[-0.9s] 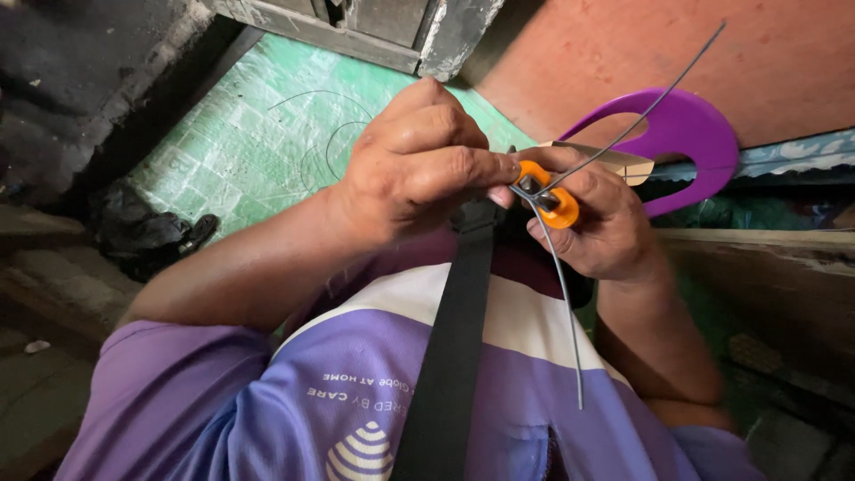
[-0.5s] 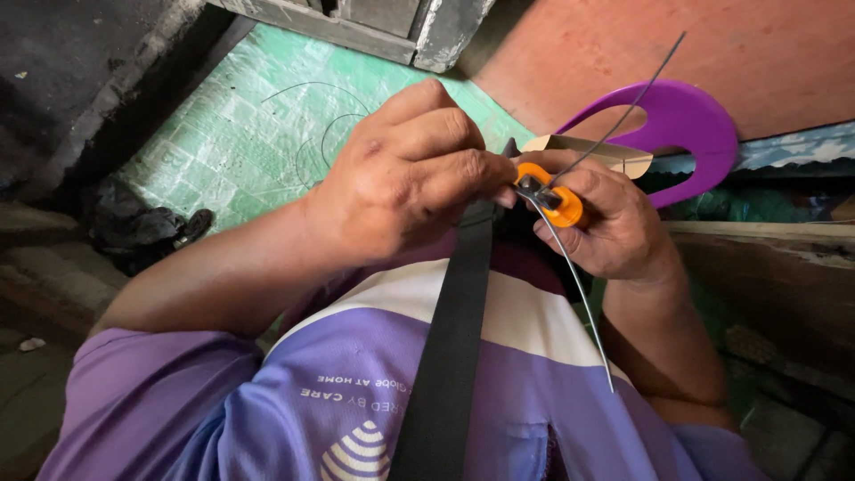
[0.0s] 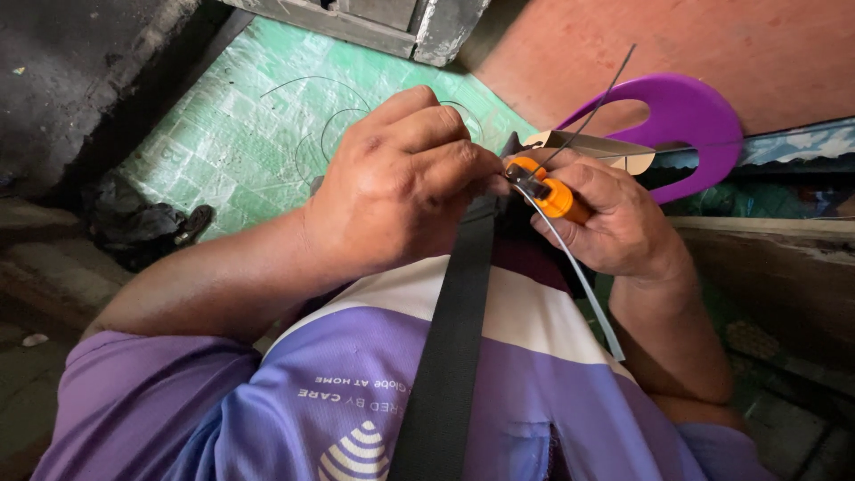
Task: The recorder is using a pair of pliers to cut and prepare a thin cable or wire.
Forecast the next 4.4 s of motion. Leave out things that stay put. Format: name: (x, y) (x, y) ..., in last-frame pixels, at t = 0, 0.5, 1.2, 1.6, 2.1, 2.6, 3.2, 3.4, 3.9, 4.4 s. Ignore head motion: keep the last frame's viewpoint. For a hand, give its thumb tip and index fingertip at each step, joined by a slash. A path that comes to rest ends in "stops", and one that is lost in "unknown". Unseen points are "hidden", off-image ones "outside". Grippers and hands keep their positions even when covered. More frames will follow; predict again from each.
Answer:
orange-handled cutting pliers: (541, 190) (543, 189) (580, 140) (543, 165) (616, 101) (655, 47) (540, 93) (585, 86) (515, 186) (525, 203)
thin black cable: (509, 180) (512, 181) (494, 113) (492, 110) (472, 77) (496, 96) (503, 103) (475, 74) (487, 122) (502, 177)
left hand: (488, 191)/(493, 176) (501, 188)/(498, 173) (483, 131)/(482, 119) (485, 115)/(471, 109) (460, 96)/(461, 99) (483, 115)/(486, 119) (479, 109)/(487, 110) (465, 91)/(468, 88) (482, 115)/(465, 107) (494, 192)/(492, 162)
right hand: (535, 218)/(531, 187) (524, 216)/(535, 190) (563, 184)/(559, 156) (543, 222)/(525, 188) (623, 138)/(639, 88) (573, 140)/(569, 117) (507, 158)/(504, 156) (569, 130)/(608, 59) (511, 223)/(499, 186) (517, 238)/(501, 193)

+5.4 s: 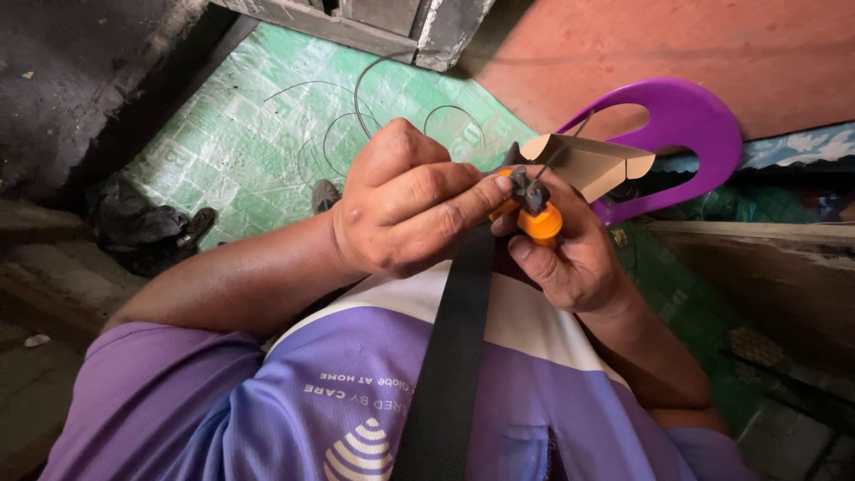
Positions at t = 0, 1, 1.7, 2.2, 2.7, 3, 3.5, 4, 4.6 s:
orange-handled cutting pliers: (530, 207) (526, 206) (559, 155) (524, 178) (521, 191) (519, 192) (519, 189) (516, 187) (537, 168)
thin black cable: (516, 191) (507, 183) (470, 102) (492, 149) (498, 162) (498, 165) (496, 164) (492, 153) (480, 145)
left hand: (473, 207)/(508, 179) (493, 193)/(497, 171) (453, 119)/(452, 128) (479, 168)/(478, 140) (480, 182)/(488, 156) (481, 193)/(488, 161) (483, 185)/(490, 154) (481, 173)/(480, 148) (480, 155)/(470, 154)
right hand: (518, 242)/(504, 202) (521, 244)/(503, 189) (555, 204)/(528, 187) (531, 226)/(506, 213) (528, 236)/(494, 201) (522, 235)/(492, 201) (514, 221)/(499, 204) (523, 227)/(494, 211) (525, 202)/(505, 195)

